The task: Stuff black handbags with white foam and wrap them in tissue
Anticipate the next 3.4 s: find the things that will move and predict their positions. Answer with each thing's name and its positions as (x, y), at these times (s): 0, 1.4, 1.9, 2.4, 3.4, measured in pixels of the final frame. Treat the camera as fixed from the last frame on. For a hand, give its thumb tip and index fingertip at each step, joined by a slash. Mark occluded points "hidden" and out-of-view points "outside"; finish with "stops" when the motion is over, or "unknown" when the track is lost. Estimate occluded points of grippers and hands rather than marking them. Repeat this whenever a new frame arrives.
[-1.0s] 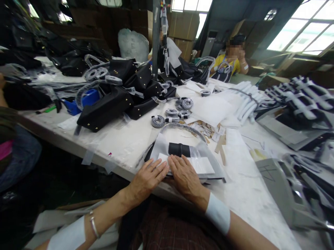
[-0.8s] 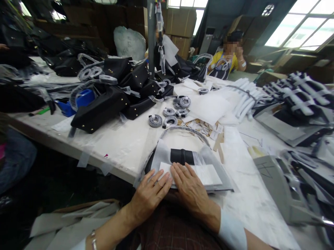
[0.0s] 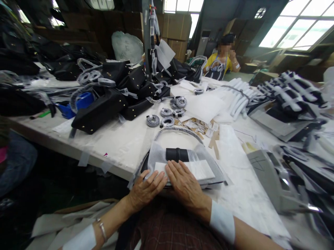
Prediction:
black handbag with white foam and tissue: (177, 161) (178, 154) (173, 153) (169, 153) (163, 136)
white tissue strip: hidden hidden (232, 170) (231, 168) (170, 179)
right hand: (169, 179)/(166, 168) (184, 179)/(180, 173) (230, 183)/(229, 181) (232, 179)/(230, 180) (193, 158)/(193, 155)

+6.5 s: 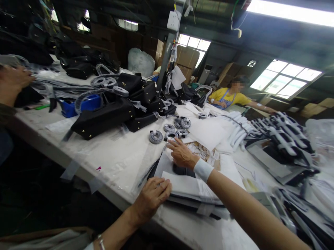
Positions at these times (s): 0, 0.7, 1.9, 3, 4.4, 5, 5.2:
black handbag with white foam and tissue: (185, 182) (187, 179) (188, 180) (195, 185) (195, 187) (194, 182) (193, 182)
white tissue strip: (171, 154) (174, 174) (167, 195) (177, 200) (176, 212) (178, 191) (178, 190)
left hand: (166, 194)/(173, 187) (166, 192)/(173, 185) (162, 187)/(172, 181) (170, 204)/(181, 193) (177, 200)/(181, 200) (178, 199)/(174, 187) (178, 195)/(176, 187)
right hand: (174, 158)/(172, 158) (173, 182)/(171, 184) (159, 222)/(152, 212) (183, 226)/(175, 222) (178, 235)/(171, 240) (176, 189)/(179, 194) (176, 188)/(179, 192)

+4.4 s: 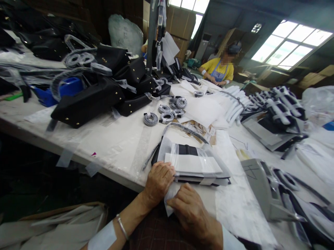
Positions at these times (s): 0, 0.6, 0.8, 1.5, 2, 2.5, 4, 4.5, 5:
white tissue strip: (172, 184) (172, 162) (172, 159) (176, 159) (185, 160) (196, 159) (195, 159) (178, 160) (163, 158)
grey tape dispenser: (266, 190) (266, 190) (266, 190) (266, 190) (266, 190) (266, 190) (260, 172) (257, 169) (257, 169)
piece of clear tape: hidden hidden hidden hidden hidden hidden (276, 200) (230, 181) (170, 157)
left hand: (173, 174)/(177, 173) (174, 173)/(170, 164) (173, 170)/(171, 164) (176, 178)/(179, 169) stops
right hand: (174, 202)/(168, 206) (172, 165)/(175, 169) (172, 165)/(175, 168) (174, 159)/(175, 161) (277, 183)/(276, 183) (286, 211)/(283, 199) (283, 203)/(289, 210) (233, 188)/(238, 194) (174, 165)/(174, 159)

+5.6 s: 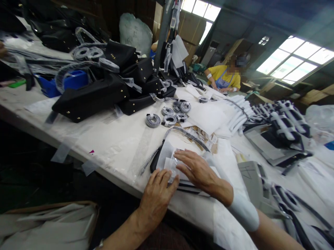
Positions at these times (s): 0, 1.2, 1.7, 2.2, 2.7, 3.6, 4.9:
black handbag with white foam and tissue: (185, 167) (188, 167) (195, 166) (218, 144) (226, 152) (176, 176) (186, 177)
white tissue strip: (171, 167) (192, 176) (192, 176) (235, 147) (232, 155) (177, 187) (177, 187)
left hand: (169, 185)/(179, 178) (160, 178)/(162, 165) (157, 159)/(161, 156) (160, 169)/(164, 166) (154, 170)/(157, 167) (154, 177)/(155, 160) (180, 133)/(178, 129)
right hand: (177, 167)/(173, 158) (194, 178)/(200, 160) (193, 182)/(190, 165) (224, 159)/(231, 147) (233, 163)/(241, 153) (190, 184)/(188, 174) (184, 183)/(180, 177)

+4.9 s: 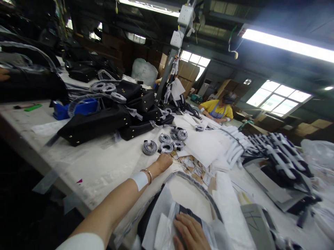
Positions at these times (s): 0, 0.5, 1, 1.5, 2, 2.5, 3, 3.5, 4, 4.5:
black handbag with white foam and tissue: (180, 224) (183, 230) (181, 237) stops
paper hang tag with string: (175, 159) (164, 165) (152, 187) (150, 185) (142, 196) (143, 203) (144, 200) (136, 212) (145, 245) (167, 209)
left hand: (176, 163)/(175, 158) (160, 161)/(157, 164) (167, 176)/(163, 176) (156, 186)/(159, 183) (151, 182)/(151, 185) (156, 179)/(156, 178) (157, 180)/(158, 176) (155, 190)/(157, 189) (160, 238)/(155, 247) (170, 184)/(171, 187)
right hand: (178, 234)/(173, 223) (183, 224)/(179, 216) (158, 174)/(157, 182) (166, 165)/(162, 168) (183, 156)/(186, 150) (145, 201)/(145, 194) (154, 191)/(151, 196) (164, 187)/(163, 192) (178, 223)/(179, 235) (194, 195)/(192, 195)

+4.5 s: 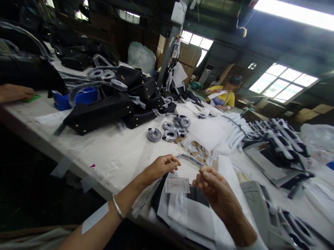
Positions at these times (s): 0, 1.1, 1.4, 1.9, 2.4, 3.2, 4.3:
black handbag with white foam and tissue: (189, 204) (180, 201) (182, 200) (182, 200) (182, 200) (182, 200) (192, 202)
paper hang tag with string: (177, 185) (176, 170) (175, 170) (168, 161) (165, 161) (167, 161) (161, 162)
left hand: (178, 165)/(178, 168) (171, 157)/(172, 159) (169, 153)/(169, 156) (170, 151)/(167, 155) (171, 151)/(170, 154) (168, 156)/(164, 157) (169, 149)/(167, 160)
right hand: (202, 173)/(199, 173) (172, 162)/(173, 166) (174, 169)/(174, 164) (175, 161)/(172, 157) (167, 158)/(170, 161) (173, 157)/(174, 157) (183, 157)/(180, 152)

